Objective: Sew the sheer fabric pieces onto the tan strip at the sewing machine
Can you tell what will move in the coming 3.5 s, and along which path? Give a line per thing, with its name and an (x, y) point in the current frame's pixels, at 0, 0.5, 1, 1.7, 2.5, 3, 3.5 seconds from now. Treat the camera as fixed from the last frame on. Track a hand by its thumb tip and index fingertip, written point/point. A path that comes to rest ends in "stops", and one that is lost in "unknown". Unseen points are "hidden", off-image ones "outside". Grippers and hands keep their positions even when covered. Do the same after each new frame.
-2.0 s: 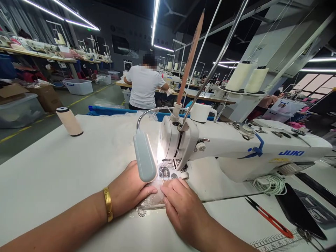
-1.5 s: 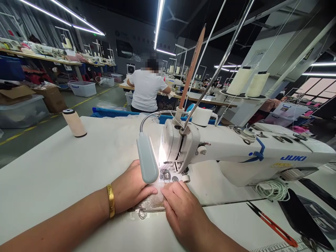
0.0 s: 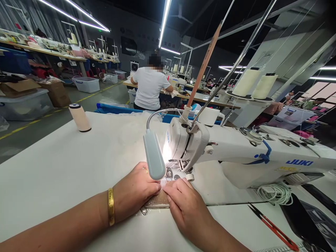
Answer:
sheer white fabric piece: (162, 185) (162, 184) (162, 183) (160, 180) (137, 172) (147, 173) (147, 177)
left hand: (159, 184)/(156, 198) (160, 184)/(162, 190) (160, 185)/(162, 196) (158, 177)/(161, 181) (135, 176)/(141, 167) (146, 172)/(139, 179) (149, 167)/(144, 173)
right hand: (174, 195)/(161, 193) (174, 199)/(162, 198) (175, 198)/(161, 194) (176, 188)/(167, 182) (176, 189)/(169, 188) (161, 197)/(155, 195) (156, 180)/(157, 190)

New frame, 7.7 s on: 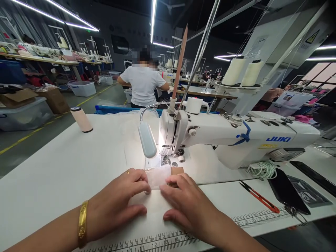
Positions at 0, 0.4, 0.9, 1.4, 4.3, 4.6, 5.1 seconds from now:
sheer white fabric piece: (159, 179) (155, 191) (157, 189) (155, 193) (158, 182) (151, 193) (159, 182)
left hand: (144, 199)/(147, 200) (144, 167)/(140, 174) (149, 186)/(146, 191) (155, 176)/(145, 180) (162, 169)/(151, 175) (154, 181)/(143, 189) (161, 172)/(154, 170)
right hand: (168, 203)/(163, 194) (172, 180)/(177, 190) (170, 189)/(165, 191) (173, 193)/(169, 201) (166, 168)/(169, 173) (159, 202)/(164, 203) (172, 181)/(169, 183)

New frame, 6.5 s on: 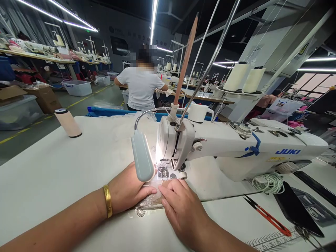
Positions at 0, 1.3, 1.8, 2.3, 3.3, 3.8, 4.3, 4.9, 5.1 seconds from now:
sheer white fabric piece: (157, 190) (157, 186) (157, 184) (157, 182) (147, 178) (145, 165) hidden hidden hidden
sheer white fabric piece: hidden hidden hidden hidden hidden hidden (205, 172) (200, 183) (175, 198)
left hand: (154, 186)/(157, 175) (154, 186)/(156, 195) unknown
right hand: (168, 198)/(158, 194) (166, 196)/(158, 194) (168, 194)/(158, 192) (167, 194)/(159, 193) (171, 205)/(161, 202) (208, 184)/(203, 179) (210, 174)/(207, 174) (203, 183)/(200, 189) (187, 215)/(180, 217)

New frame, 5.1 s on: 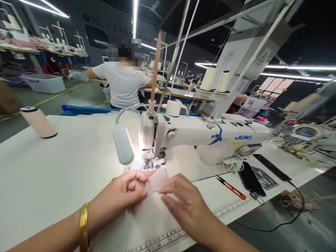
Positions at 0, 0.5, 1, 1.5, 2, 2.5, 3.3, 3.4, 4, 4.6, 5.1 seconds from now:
sheer white fabric piece: (156, 184) (148, 185) (149, 191) (148, 199) (138, 194) (141, 191) (142, 189) (142, 190) (128, 199) (136, 189) (140, 186)
left hand: (151, 190)/(146, 183) (138, 202)/(138, 204) (140, 198)/(132, 207) (140, 199)/(130, 211) (140, 180)/(129, 191) (140, 178)/(128, 192) (143, 181)/(132, 192) (142, 180)/(132, 192) (132, 185)/(118, 194) (143, 175)/(134, 173) (135, 181)/(138, 182)
right hand: (165, 194)/(159, 198) (153, 208)/(149, 191) (148, 233)/(146, 196) (148, 245)/(145, 197) (138, 192)/(145, 196) (139, 190)/(147, 191) (144, 183)/(151, 188) (145, 182)/(151, 187) (137, 212)/(145, 218) (152, 186)/(143, 189) (154, 189)/(146, 196)

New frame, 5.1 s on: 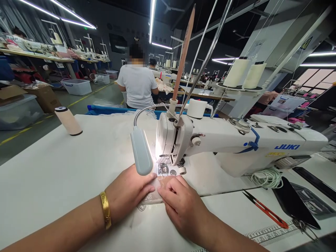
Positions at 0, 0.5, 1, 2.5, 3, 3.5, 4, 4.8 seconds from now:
sheer white fabric piece: (156, 190) (156, 188) (156, 186) (157, 182) (158, 181) stops
left hand: (151, 183)/(153, 185) (153, 182)/(155, 179) (156, 179)/(156, 174) (153, 181)/(156, 189) (153, 180)/(153, 189) (158, 179)/(157, 185) (158, 180)/(156, 185) (153, 179)/(158, 187)
right hand: (170, 196)/(162, 202) (169, 195)/(157, 196) (168, 192)/(161, 198) (165, 191)/(157, 186) (170, 185)/(162, 186) (167, 193)/(157, 192) (170, 194)/(158, 193) (168, 192)/(159, 191)

